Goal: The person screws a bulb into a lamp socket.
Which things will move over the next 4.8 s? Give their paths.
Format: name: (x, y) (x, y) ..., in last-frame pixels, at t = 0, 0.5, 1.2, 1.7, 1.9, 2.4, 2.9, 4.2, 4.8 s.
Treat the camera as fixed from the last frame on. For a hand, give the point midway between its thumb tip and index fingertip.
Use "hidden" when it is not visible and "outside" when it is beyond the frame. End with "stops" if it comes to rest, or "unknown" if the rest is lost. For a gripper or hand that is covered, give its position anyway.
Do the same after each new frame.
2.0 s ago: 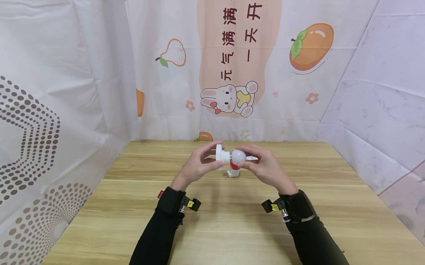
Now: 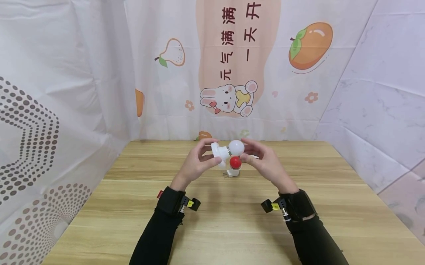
white light bulb: (236, 148) (233, 139) (230, 141) (234, 144) (238, 145) (250, 152) (253, 164) (248, 181) (247, 181)
round white lamp socket: (220, 154) (222, 153) (226, 155) (231, 158) (236, 158) (248, 165) (251, 177) (247, 193) (247, 193)
left hand: (223, 151) (223, 150) (226, 158) (232, 159) (238, 160) (251, 166) (253, 177) (248, 196) (248, 195)
right hand: (243, 150) (233, 159) (235, 157) (239, 160) (244, 160) (256, 166) (257, 179) (254, 196) (257, 191)

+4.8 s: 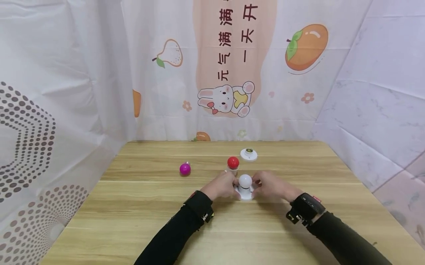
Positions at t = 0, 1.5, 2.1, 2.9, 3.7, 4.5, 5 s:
round white lamp socket: (249, 154) (245, 154) (246, 157) (248, 163) (250, 153) (246, 154) (239, 156)
left hand: (246, 195) (245, 195) (245, 196) (244, 195) (239, 179) (225, 154) (214, 148)
right hand: (255, 191) (247, 154) (249, 159) (250, 164) (251, 153) (247, 152) (240, 156)

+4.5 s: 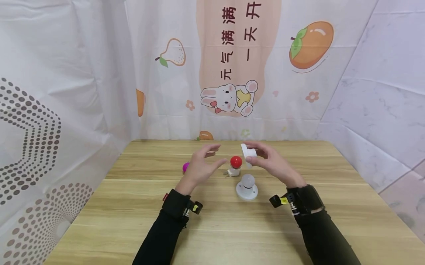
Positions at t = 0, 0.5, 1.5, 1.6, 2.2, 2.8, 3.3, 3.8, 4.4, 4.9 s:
round white lamp socket: (248, 153) (241, 156) (221, 198) (221, 199) (223, 205) (225, 208) (224, 208) (228, 206) stops
magenta light bulb: (186, 168) (186, 168) (186, 168) (186, 168) (193, 168) (192, 168) (195, 166) (203, 157) (219, 150) (232, 156)
left hand: (228, 153) (216, 148) (200, 152) (200, 155) (197, 169) (196, 168) (200, 166) (211, 157) (224, 150) (236, 157)
right hand: (250, 151) (242, 155) (221, 201) (222, 202) (223, 208) (225, 214) (224, 212) (225, 196) (235, 162) (238, 155)

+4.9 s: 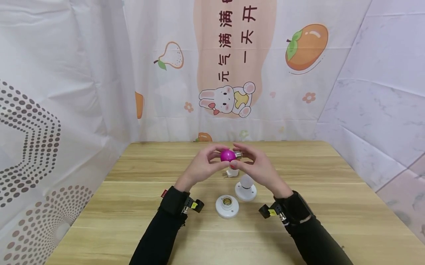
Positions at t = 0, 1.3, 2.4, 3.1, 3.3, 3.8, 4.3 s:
round white lamp socket: (227, 205) (227, 205) (229, 206) (226, 193) (226, 187) (220, 162) (223, 164)
magenta light bulb: (228, 156) (251, 154) (255, 159) (253, 160) (253, 160) (253, 159) (250, 158)
left hand: (233, 157) (231, 174) (233, 211) (230, 195) (232, 189) (224, 164) (227, 166)
right hand: (236, 155) (250, 152) (254, 159) stops

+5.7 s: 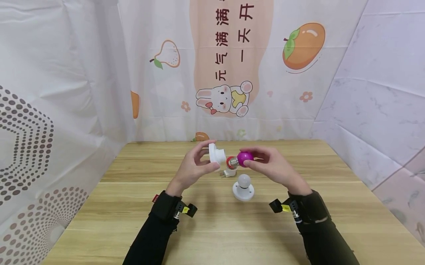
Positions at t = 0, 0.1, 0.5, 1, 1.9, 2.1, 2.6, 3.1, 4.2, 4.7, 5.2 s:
round white lamp socket: (216, 156) (216, 155) (216, 155) (219, 156) (221, 157) (221, 157) (223, 160) (224, 161) (220, 156) stops
magenta light bulb: (244, 159) (245, 158) (247, 155) (243, 155) (241, 157) (240, 157) (241, 159) (242, 161) (239, 157) stops
left hand: (221, 153) (221, 153) (221, 152) (223, 153) (226, 154) (226, 155) (227, 159) (229, 161) (225, 156) (221, 152) (222, 153)

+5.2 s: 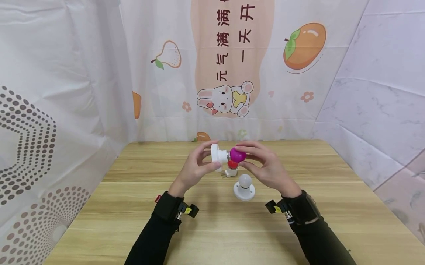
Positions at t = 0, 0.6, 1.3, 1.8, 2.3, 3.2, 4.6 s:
right hand: (242, 159) (241, 155) (243, 158) (243, 158) (246, 149) (241, 161) (241, 156)

